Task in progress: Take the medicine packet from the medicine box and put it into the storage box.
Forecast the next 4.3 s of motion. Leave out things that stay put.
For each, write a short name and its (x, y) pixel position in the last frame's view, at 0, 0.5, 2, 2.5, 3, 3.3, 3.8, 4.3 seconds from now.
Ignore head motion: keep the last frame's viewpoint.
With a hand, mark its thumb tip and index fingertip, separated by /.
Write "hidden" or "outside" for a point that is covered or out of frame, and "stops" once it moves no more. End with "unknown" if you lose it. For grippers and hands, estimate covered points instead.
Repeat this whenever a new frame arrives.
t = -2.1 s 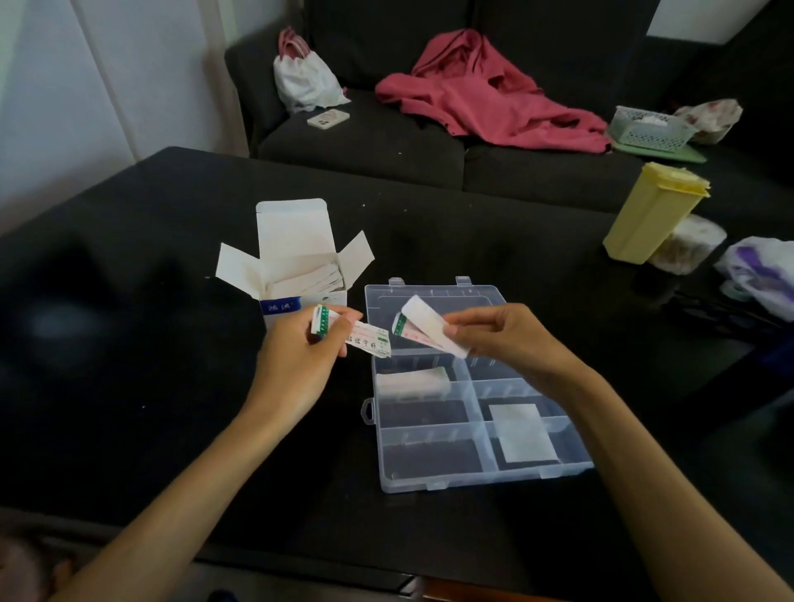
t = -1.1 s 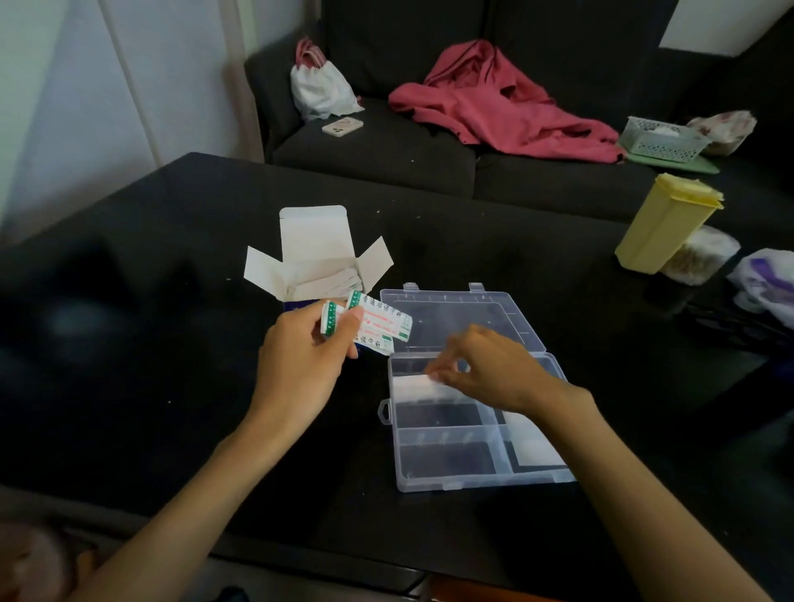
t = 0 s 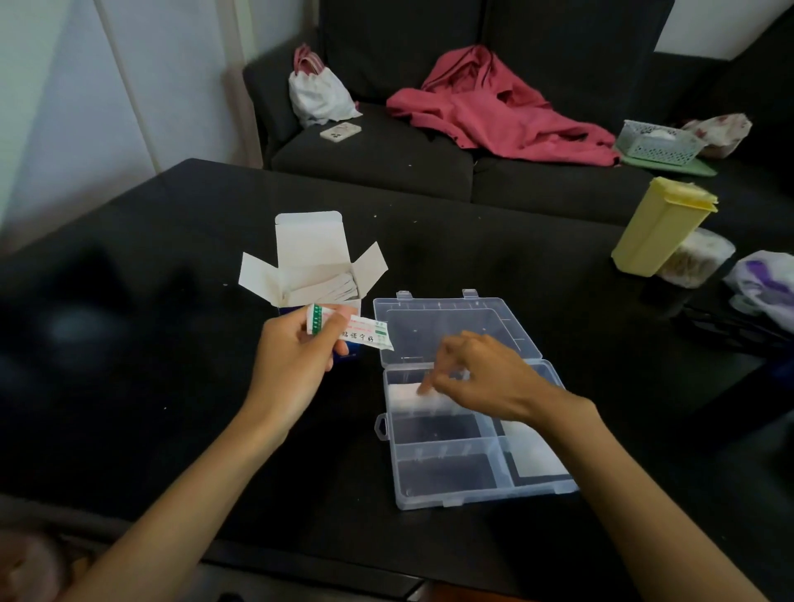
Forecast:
small bunch of green and white bandage packets: (351, 328) (385, 340) (395, 345) (387, 342) (378, 335) (342, 316) (358, 332) (411, 333)
white bandage packet: hidden hidden hidden hidden (431, 333) (420, 378) (420, 397) (424, 393)
left hand: (345, 306)/(350, 305) (380, 319)/(388, 329) (400, 339)/(400, 331) (386, 333)/(382, 331) (383, 320)/(379, 314) (346, 300)/(338, 291) (364, 316)/(360, 305) (398, 337)/(397, 319)
right hand: (421, 372)/(421, 382) (446, 300)/(424, 325) (414, 349)/(414, 340) (433, 355)/(405, 351) (450, 339)/(444, 323) (434, 369)/(421, 361) (428, 377)/(421, 373) (429, 335)/(429, 336)

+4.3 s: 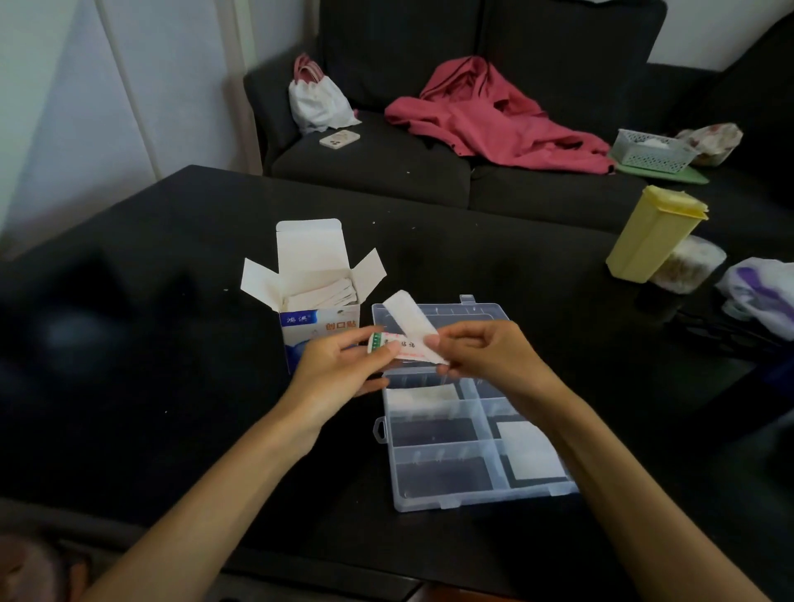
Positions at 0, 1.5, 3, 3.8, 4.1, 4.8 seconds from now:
small bunch of green and white bandage packets: (408, 338) (418, 394) (413, 393) hidden hidden hidden
stack of white bandage packets: hidden hidden (326, 266) (409, 376) (403, 386) (411, 376)
left hand: (395, 342)/(395, 324) (399, 356)/(369, 358) (282, 297)/(260, 250) (402, 357)/(416, 364) (400, 395)/(400, 358) (411, 372)/(411, 342)
right hand: (427, 340)/(426, 341) (425, 376)/(421, 368) (335, 253)/(324, 236) (440, 390)/(418, 361) (434, 401)/(410, 367) (444, 351)/(442, 354)

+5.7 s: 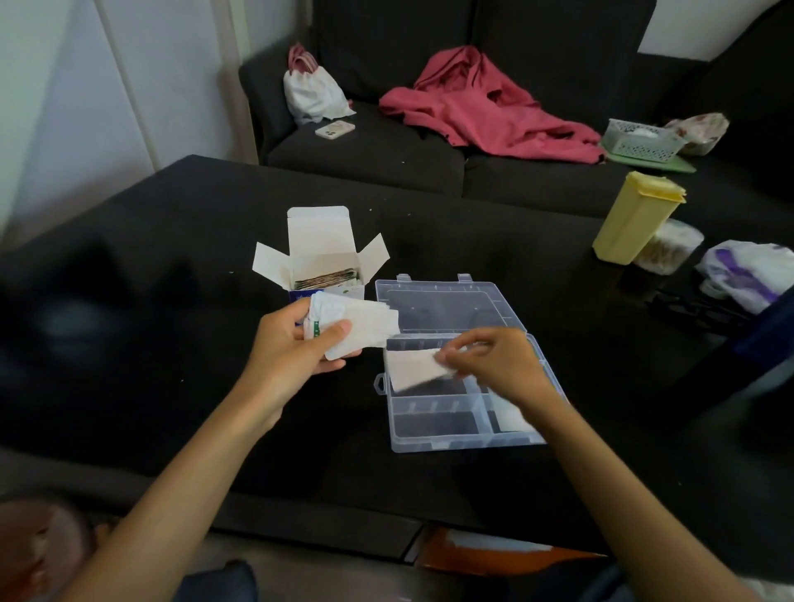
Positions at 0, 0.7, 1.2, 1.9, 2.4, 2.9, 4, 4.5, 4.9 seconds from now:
stack of white bandage packets: (351, 324) (370, 328) (398, 331) (395, 347) (330, 332) (347, 346) (356, 321) (402, 334) (348, 319)
few white bandage packets: hidden hidden hidden (419, 314) (422, 337) (418, 350) (409, 353) stops
white bandage packets: hidden hidden hidden hidden hidden hidden hidden (418, 314) (438, 338)
left hand: (348, 320)/(338, 290) (367, 323)/(359, 298) (416, 334)/(405, 310) (400, 320)/(403, 311) (333, 308)/(335, 305) (354, 324)/(359, 312) (350, 300)/(367, 281) (411, 325)/(415, 308) (343, 304)/(363, 296)
right hand: (435, 351)/(443, 352) (427, 339)/(433, 337) (419, 308)/(418, 313) (425, 314)/(417, 316) (431, 330)/(422, 317) (423, 337)/(415, 334) (399, 344)/(393, 328) (420, 307)/(422, 305) (448, 330)/(442, 321)

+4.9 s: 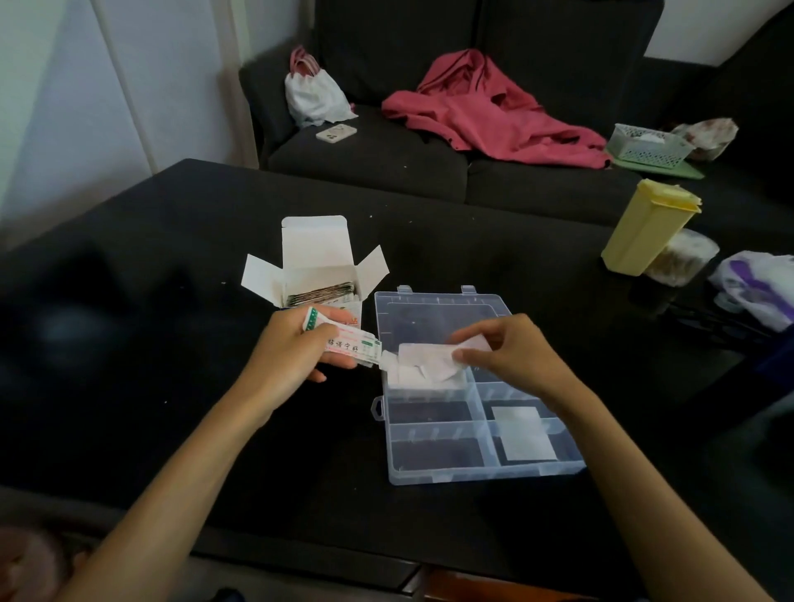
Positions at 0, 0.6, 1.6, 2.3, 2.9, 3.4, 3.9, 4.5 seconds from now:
stack of white bandage packets: (344, 339) (346, 335) (396, 340) (394, 352) (398, 343) (392, 359) (428, 387) (425, 409)
white bandage packets: (440, 357) (414, 372) hidden hidden hidden hidden hidden (423, 371)
left hand: (339, 323)/(360, 313) (346, 315)/(359, 302) (396, 338)/(398, 336) (398, 344)/(396, 351) (391, 337)/(401, 344) (391, 337)/(395, 348) (425, 371)/(435, 361) (415, 388)/(418, 373)
right hand: (451, 349)/(445, 339) (418, 365)/(422, 361) (416, 347)/(412, 357) (410, 358)/(409, 354) (411, 346)/(403, 343) (419, 377)/(404, 357) (446, 375)/(432, 357) (430, 397)/(428, 387)

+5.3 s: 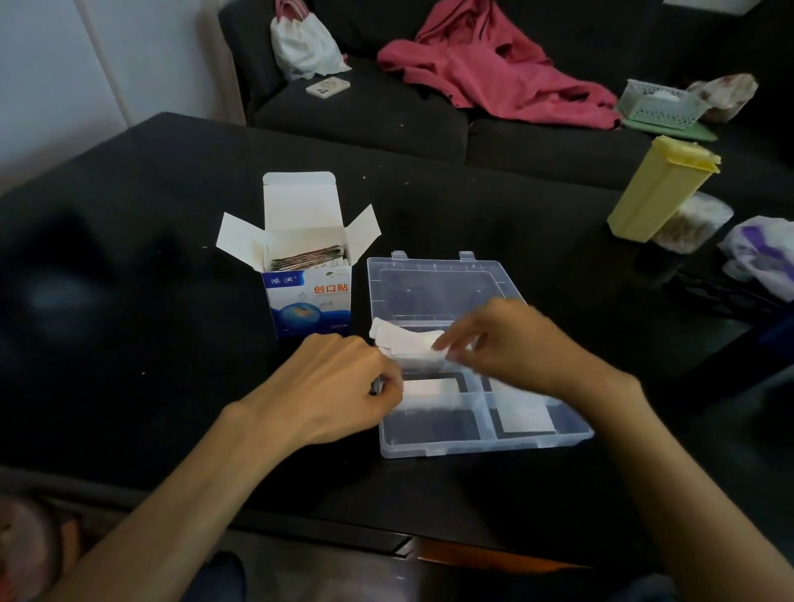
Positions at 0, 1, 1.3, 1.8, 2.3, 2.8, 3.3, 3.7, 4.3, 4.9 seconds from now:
left hand: (405, 374)/(412, 369) (386, 326)/(384, 323) (390, 333)/(384, 307) (385, 329)/(388, 314) (386, 331)/(387, 323) (385, 330)/(387, 324) (382, 331)/(392, 327) (383, 327)/(393, 323) (283, 259)/(273, 231) (272, 265)/(269, 251)
right hand: (446, 351)/(429, 345) (425, 334)/(436, 338) (416, 335)/(426, 336) (453, 316)/(457, 322) (447, 334)/(450, 342) (447, 329)/(456, 328) (427, 328)/(423, 326) (424, 327)/(420, 327) (411, 232)/(399, 212) (303, 238)/(306, 220)

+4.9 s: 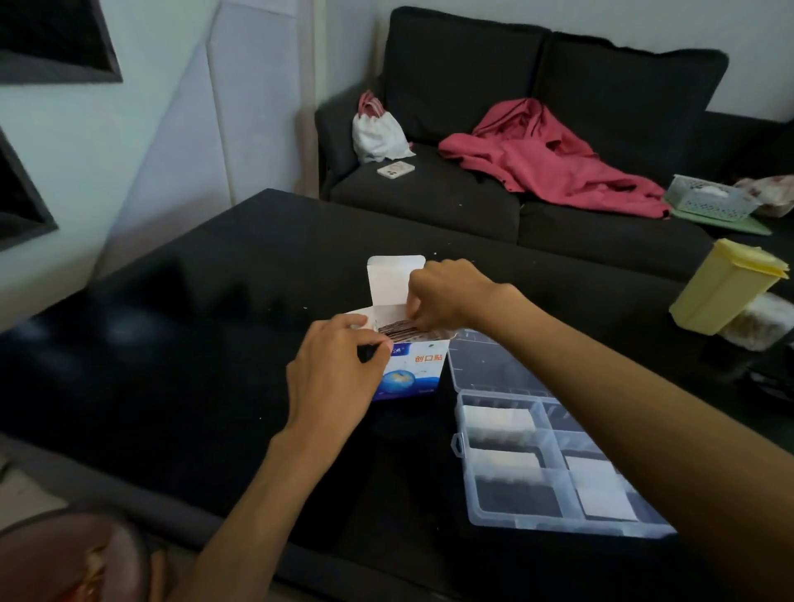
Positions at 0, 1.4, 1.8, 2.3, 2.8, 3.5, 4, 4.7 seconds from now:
bunch of green and white bandage packets: (404, 329) (486, 411) (494, 389) (481, 397) (448, 371) (473, 393) (493, 393) (497, 398)
white bandage packet: hidden hidden hidden (520, 389) (519, 450) (511, 462) stops
left hand: (390, 337)/(383, 323) (481, 414)/(484, 375) (506, 386)/(500, 369) (497, 385)/(495, 387) (450, 362)/(453, 351) (477, 378)/(475, 376) (497, 388)/(494, 385) (502, 401)/(499, 394)
right hand: (405, 312)/(406, 296) (499, 421)/(495, 405) (514, 402)/(505, 397) (510, 407)/(503, 413) (525, 437)/(513, 431) (507, 432)/(501, 423) (516, 394)/(509, 397) (527, 389)/(517, 391)

